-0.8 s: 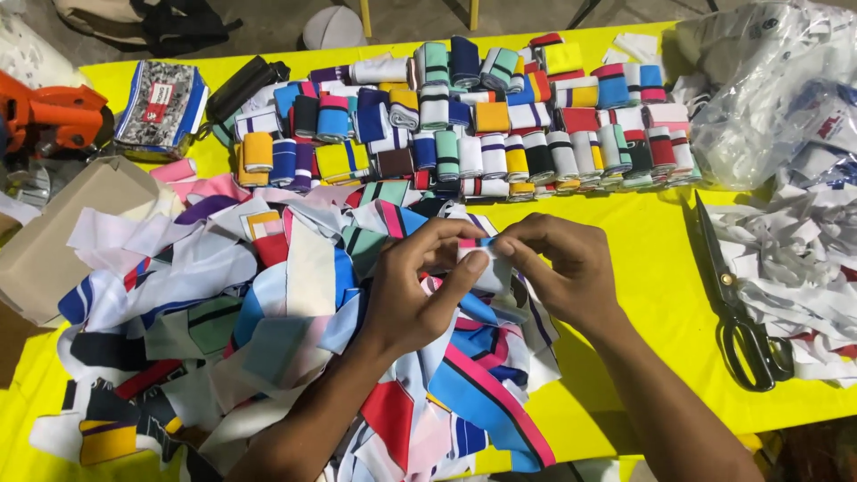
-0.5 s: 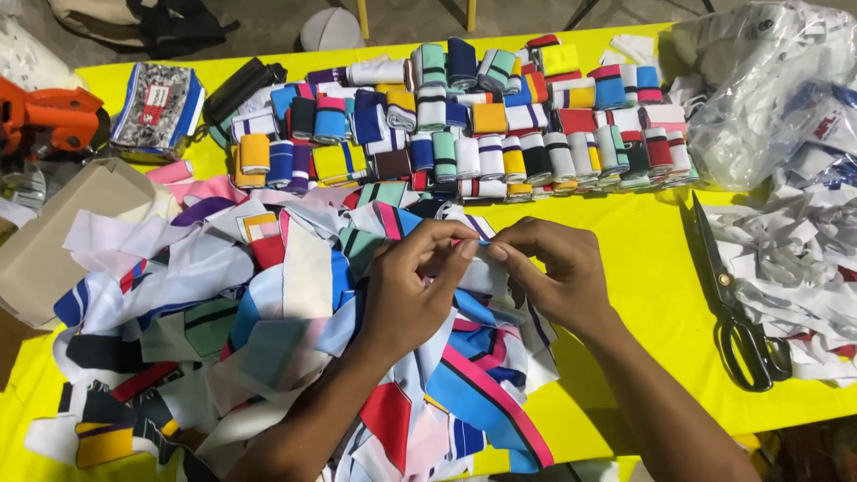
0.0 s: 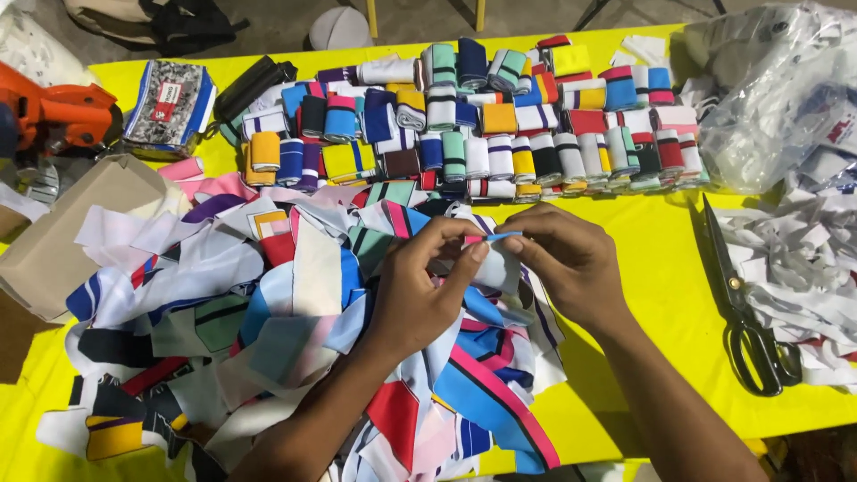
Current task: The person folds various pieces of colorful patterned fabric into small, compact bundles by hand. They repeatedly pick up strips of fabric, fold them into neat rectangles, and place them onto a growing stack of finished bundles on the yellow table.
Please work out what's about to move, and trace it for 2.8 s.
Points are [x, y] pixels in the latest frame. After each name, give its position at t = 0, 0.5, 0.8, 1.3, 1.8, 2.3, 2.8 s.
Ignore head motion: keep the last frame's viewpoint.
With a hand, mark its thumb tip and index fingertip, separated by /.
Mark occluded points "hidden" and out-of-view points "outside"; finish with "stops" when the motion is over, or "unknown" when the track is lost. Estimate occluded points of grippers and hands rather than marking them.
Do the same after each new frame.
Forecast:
left hand: [482, 248]/[483, 237] [479, 247]/[478, 237] [479, 249]/[480, 237] [462, 253]/[487, 248] [481, 249]/[479, 225] [474, 246]/[487, 232] [483, 253]/[485, 226]
right hand: [509, 242]/[499, 226] [513, 239]/[494, 221] [506, 249]/[495, 229] [532, 247]/[514, 236] [504, 253]/[496, 226] [510, 253]/[501, 234] [511, 249]/[499, 244]

